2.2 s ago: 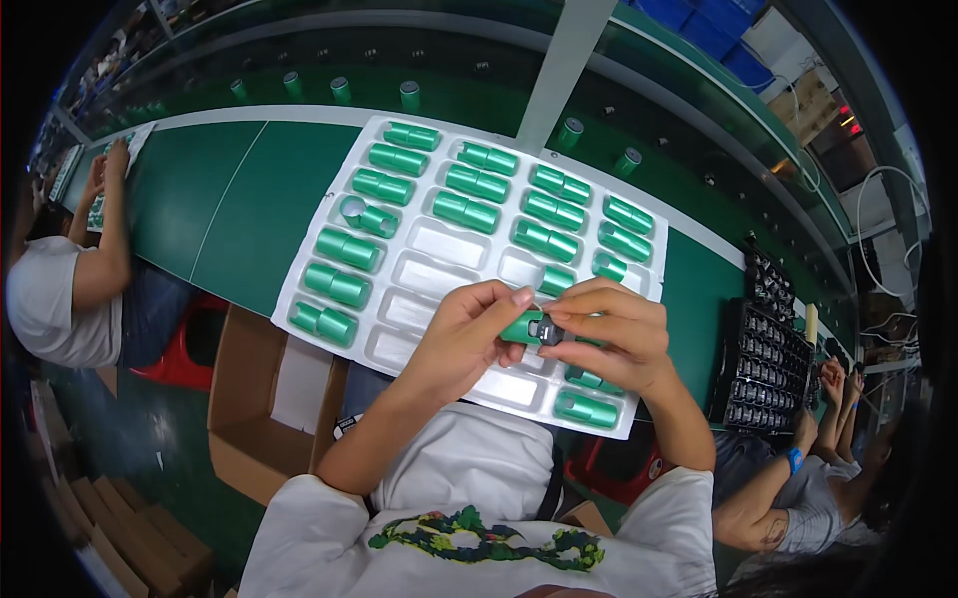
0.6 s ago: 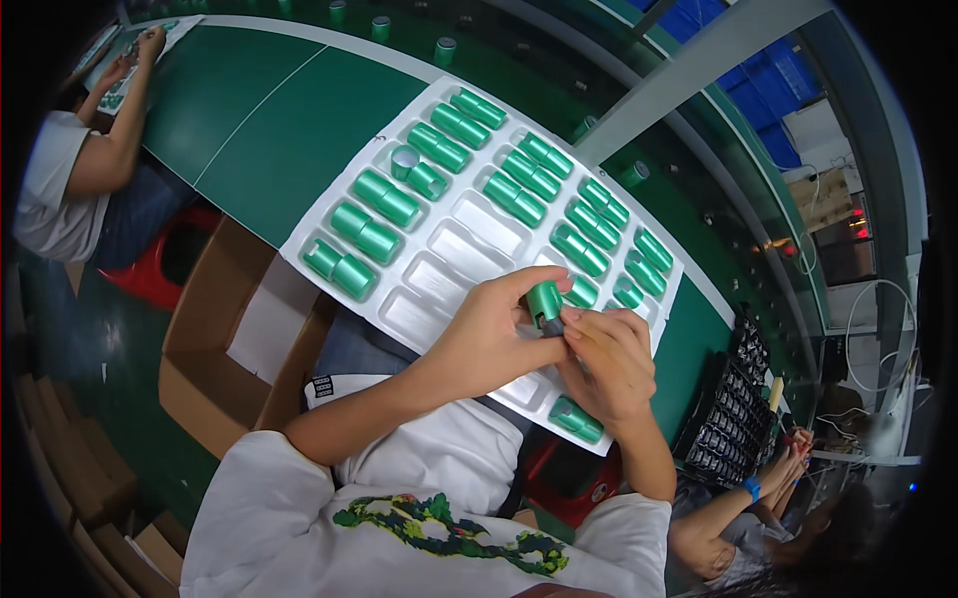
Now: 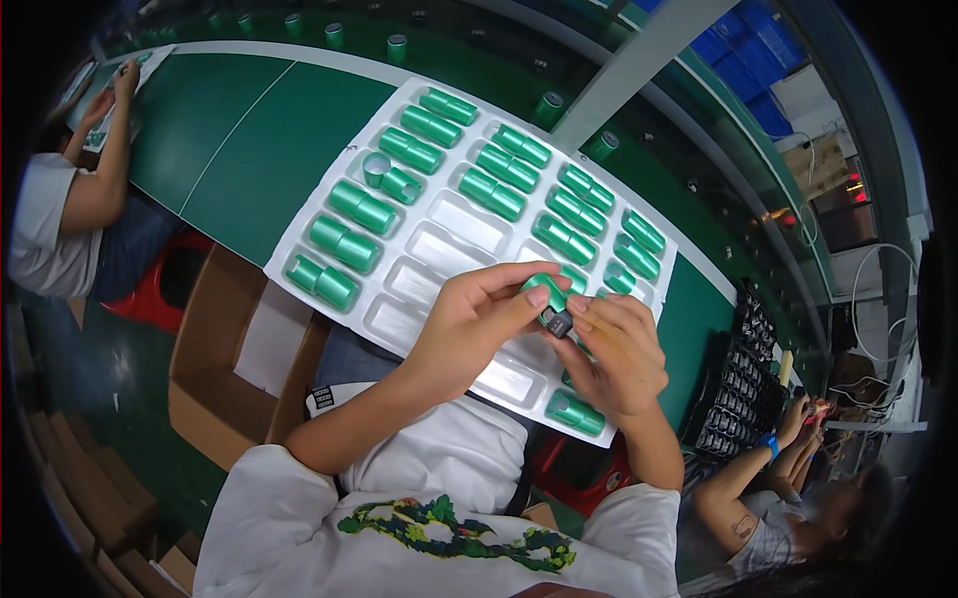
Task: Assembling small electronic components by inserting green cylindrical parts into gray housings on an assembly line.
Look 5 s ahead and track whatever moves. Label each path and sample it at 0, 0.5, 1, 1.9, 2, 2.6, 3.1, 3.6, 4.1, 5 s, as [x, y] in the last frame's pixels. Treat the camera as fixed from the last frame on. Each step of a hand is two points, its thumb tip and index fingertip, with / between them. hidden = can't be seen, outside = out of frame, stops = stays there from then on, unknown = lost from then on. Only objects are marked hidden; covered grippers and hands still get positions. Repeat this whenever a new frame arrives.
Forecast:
green cylindrical shell: [545, 293] [552, 304] [704, 204] [652, 166] stops
green cylindrical shell: [573, 280] [573, 280] [580, 284] [577, 282] [573, 281] [584, 282] [582, 306] [584, 292] [728, 219] [664, 160]
green cylindrical shell: [580, 377] [580, 377] [580, 377] [580, 377] [580, 377] [580, 377] [580, 377] [580, 377] [580, 377] [599, 324]
gray plug insert: [557, 321] [554, 319] [714, 199] [657, 162] stops
gray plug insert: hidden hidden hidden [766, 238] [778, 241] [633, 297] [615, 317] [584, 308] [753, 227] [670, 155]
left hand: [541, 293]/[559, 268] [562, 340]/[569, 299] [558, 322]/[591, 290] [555, 267]/[566, 250] [547, 263]/[565, 250] [548, 276]/[555, 257] [550, 300]/[553, 284] [563, 316]/[564, 270] [583, 405]/[605, 370] [585, 307]/[600, 290]
right hand: [551, 335]/[577, 315] [542, 341]/[562, 318] [659, 191]/[685, 171] [732, 222]/[729, 214] [734, 229]/[727, 216] [585, 312]/[603, 275] [581, 337]/[593, 301] [560, 324]/[578, 302] [673, 198]/[695, 183] [726, 212]/[725, 207]

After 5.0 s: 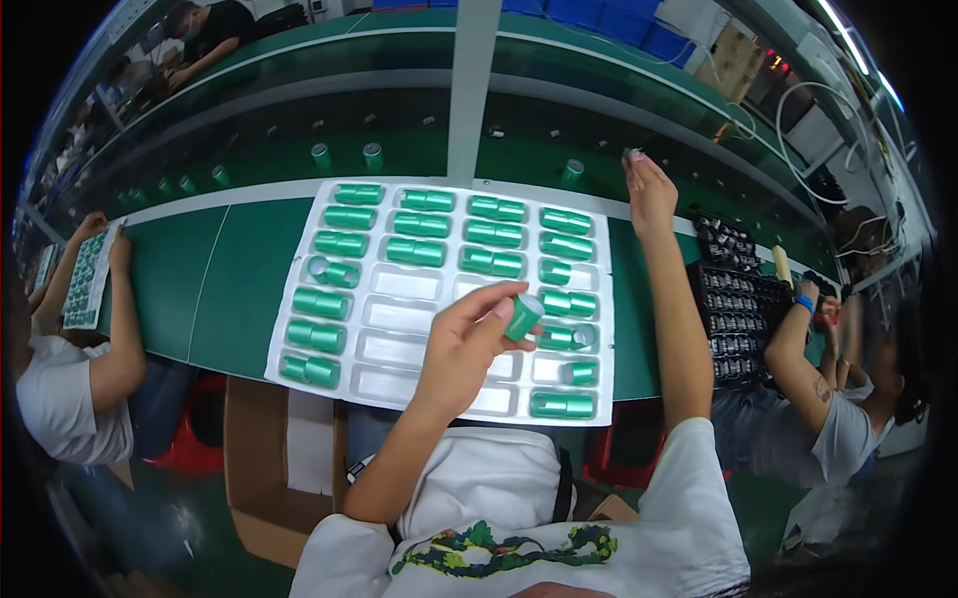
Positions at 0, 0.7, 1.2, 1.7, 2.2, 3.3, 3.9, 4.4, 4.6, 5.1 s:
green cylindrical shell: [522, 317] [456, 289] [453, 283] [472, 279] [468, 284] [606, 172] [560, 167] stops
green cylindrical shell: [582, 372] [582, 372] [582, 372] [582, 372] [582, 372] [582, 372] [576, 351] [525, 311] [480, 291] [456, 282]
gray plug insert: [633, 155] [507, 237] [492, 282] [491, 281] [488, 288] [610, 165] [562, 161] stops
gray plug insert: hidden hidden hidden hidden hidden hidden hidden [595, 143] [572, 183] [515, 263]
left hand: [512, 309]/[525, 289] [445, 289]/[464, 267] [436, 288]/[459, 268] [455, 292]/[465, 261] [465, 303]/[462, 265] [565, 387]/[563, 365] [562, 370]/[559, 348] [514, 316]/[526, 290] [464, 295]/[475, 269] [433, 280]/[448, 263]
right hand: [634, 158]/[634, 154] [531, 269]/[525, 233] [506, 317]/[515, 279] [499, 315]/[514, 280] [502, 320]/[509, 288] [583, 162]/[601, 157] [685, 196]/[689, 189] [606, 140]/[589, 138] [578, 171]/[551, 172] [524, 266]/[502, 242]

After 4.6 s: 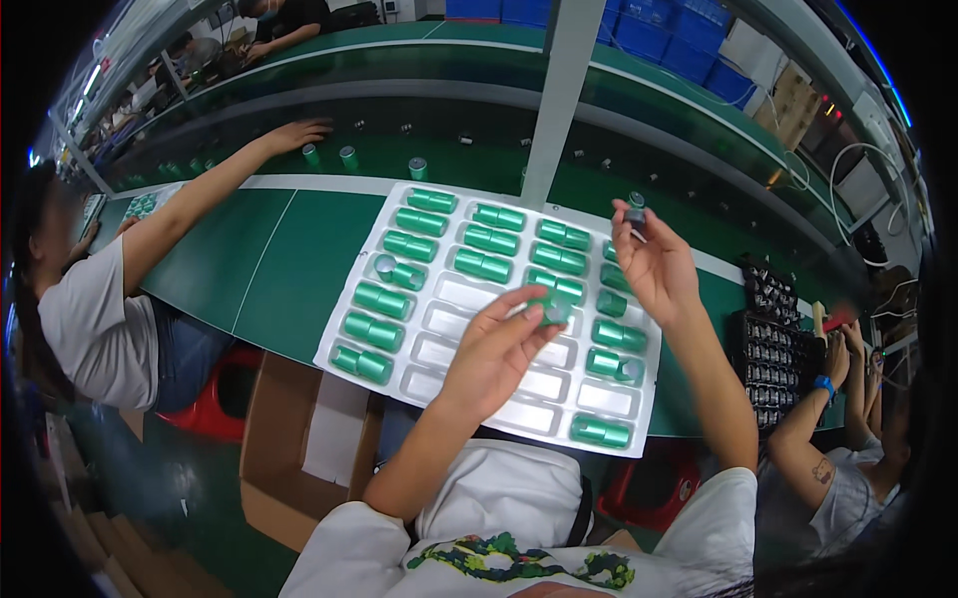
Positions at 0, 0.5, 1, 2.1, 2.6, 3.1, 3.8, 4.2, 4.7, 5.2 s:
green cylindrical shell: [548, 311] [526, 299] [538, 318] [644, 203] [612, 199] stops
green cylindrical shell: [615, 435] [615, 435] [615, 435] [615, 435] [615, 435] [616, 429] [548, 323] [512, 300] [474, 294] hidden
gray plug insert: [636, 218] [575, 288] [562, 324] hidden [614, 193] stops
gray plug insert: hidden hidden hidden hidden hidden [711, 196] [618, 230] [567, 264] [533, 291] hidden
left hand: [529, 312]/[541, 288] [501, 293]/[515, 279] [540, 319]/[541, 301] [595, 464]/[609, 445] [600, 455]/[616, 431] [601, 442]/[617, 419] [538, 333]/[543, 300] [487, 300]/[499, 279] [462, 280]/[494, 269] [491, 294]/[523, 281]
right hand: [645, 208]/[620, 205] [587, 293]/[569, 267] [566, 345]/[568, 310] [638, 208]/[649, 197] [711, 210]/[719, 207] [700, 191]/[702, 186] [635, 227]/[611, 212] [567, 283]/[569, 239] [543, 332]/[539, 288] [547, 375]/[553, 342]

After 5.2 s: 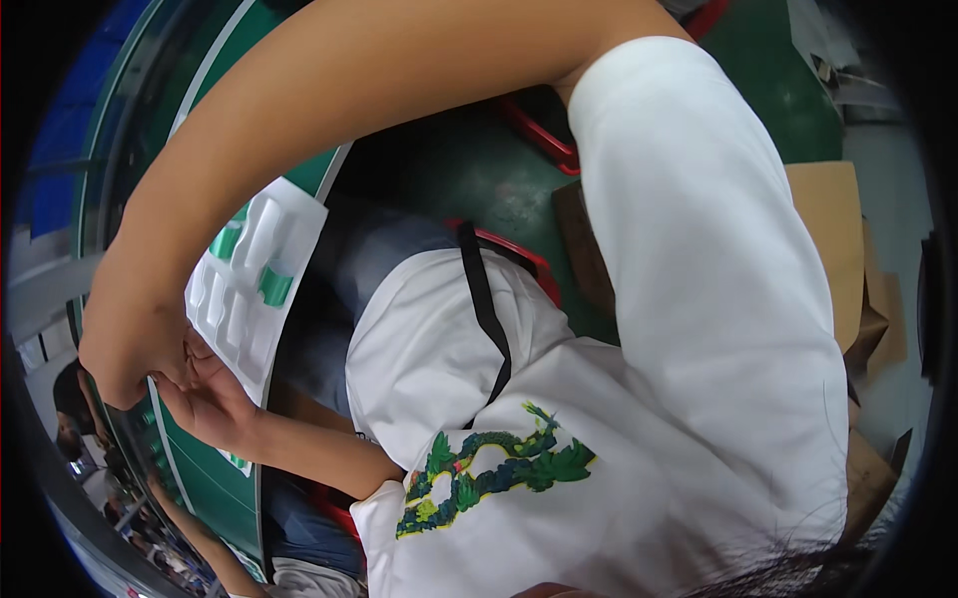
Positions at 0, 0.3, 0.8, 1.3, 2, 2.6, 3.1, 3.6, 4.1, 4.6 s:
green cylindrical shell: hidden hidden hidden [143, 162] [149, 197] stops
green cylindrical shell: [274, 286] [274, 286] [280, 283] [271, 295] [258, 306] [231, 275] [216, 302] [219, 320] [243, 312] [243, 302]
gray plug insert: hidden hidden hidden [139, 159] hidden hidden hidden [88, 308] stops
gray plug insert: hidden hidden hidden hidden hidden hidden [169, 274] [177, 291] [201, 321] [206, 328]
left hand: [151, 382]/[151, 337] [143, 380]/[144, 327] [301, 275]/[281, 255] [284, 290]/[260, 266] [238, 306]/[235, 281] [219, 304]/[203, 283] [190, 354]/[182, 329] [189, 364]/[172, 336] [197, 349]/[196, 323] [195, 341]/[195, 317]
right hand: [165, 389]/[145, 378] [179, 366]/[157, 358] [121, 173]/[113, 163] [151, 168]/[132, 156] [219, 38]/[224, 24] [160, 83]/[157, 81] [178, 297]/[146, 284] [192, 312]/[154, 307] [212, 335]/[179, 332] [211, 332]/[182, 333]

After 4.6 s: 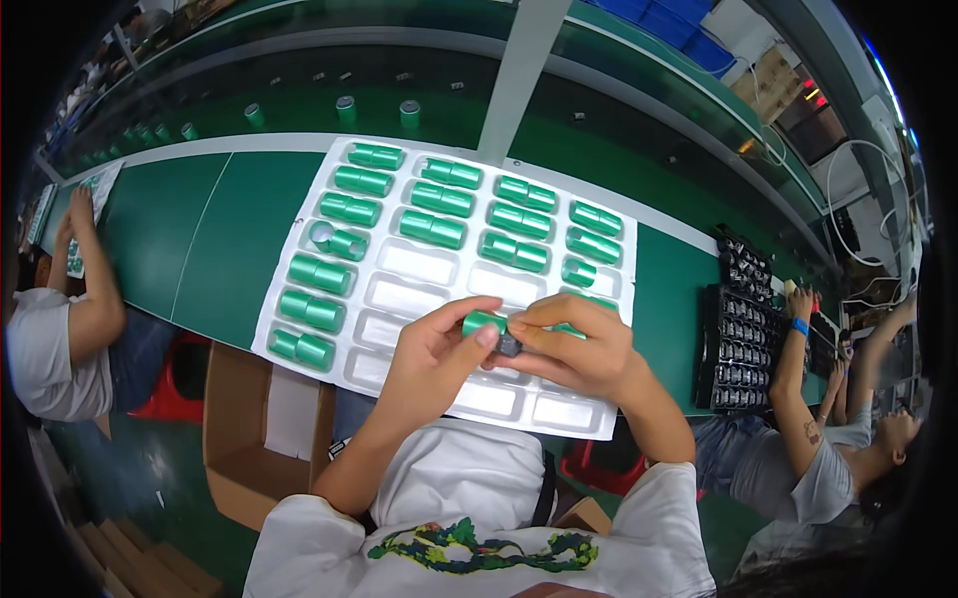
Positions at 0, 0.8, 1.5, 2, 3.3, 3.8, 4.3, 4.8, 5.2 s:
green cylindrical shell: [484, 329] [485, 357] [490, 342] [489, 344] [583, 155] stops
green cylindrical shell: [596, 342] [596, 342] [596, 342] [596, 342] [596, 342] [603, 343] [545, 299] [498, 277] [514, 288]
gray plug insert: [507, 344] [519, 357] [526, 344] [515, 351] [588, 148] stops
gray plug insert: hidden hidden hidden hidden hidden [612, 124] [694, 186] [624, 267] [553, 291]
left hand: [497, 336]/[503, 314] [498, 361]/[510, 345] [493, 345]/[507, 320] [497, 346]/[508, 326] [567, 358]/[592, 334] [598, 361]/[604, 331] [532, 298]/[549, 254] [476, 274]/[487, 239] [500, 295]/[501, 259]
right hand: [512, 359]/[515, 329] [520, 378]/[520, 342] [523, 367]/[527, 327] [511, 375]/[524, 337] [601, 164]/[605, 133] [588, 129]/[602, 118] [650, 189]/[625, 162] [586, 250]/[575, 208] [545, 311]/[549, 269]

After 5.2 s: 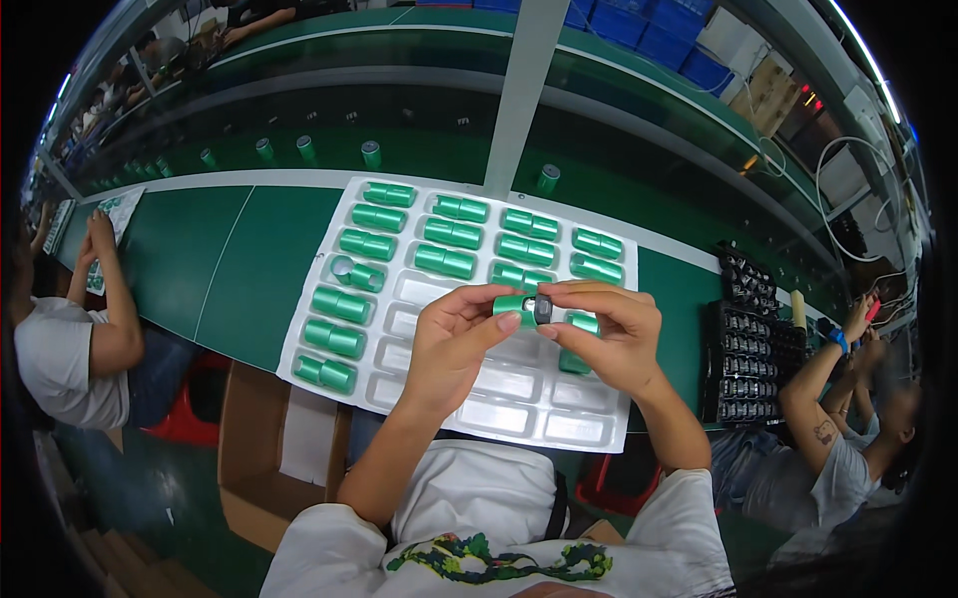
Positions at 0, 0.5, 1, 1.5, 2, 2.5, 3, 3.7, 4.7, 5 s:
green cylindrical shell: [513, 311] [507, 310] [499, 307] [600, 186] [549, 178] stops
green cylindrical shell: [575, 362] [575, 362] [575, 361] [575, 360] [574, 360] [551, 337] [517, 307] [513, 324] [510, 327] [554, 260]
gray plug insert: [542, 309] [534, 308] [508, 321] [606, 181] [551, 170] stops
gray plug insert: hidden hidden hidden hidden hidden [672, 170] [581, 261] [570, 296] [528, 336] [559, 247]
left hand: [508, 321]/[508, 288] [517, 324]/[513, 286] [535, 325]/[526, 288] [573, 392]/[589, 372] [574, 380]/[588, 351] [565, 356]/[561, 315] [511, 318]/[510, 279] [508, 322]/[518, 301] [545, 348]/[531, 345] [565, 348]/[531, 296]
right hand: [550, 335]/[551, 296] [547, 335]/[553, 288] [525, 339]/[528, 302] [564, 193]/[574, 156] [703, 233]/[707, 222] [682, 174]/[670, 164] [600, 250]/[573, 245] [578, 297]/[565, 277] [532, 356]/[532, 322] [551, 266]/[559, 241]

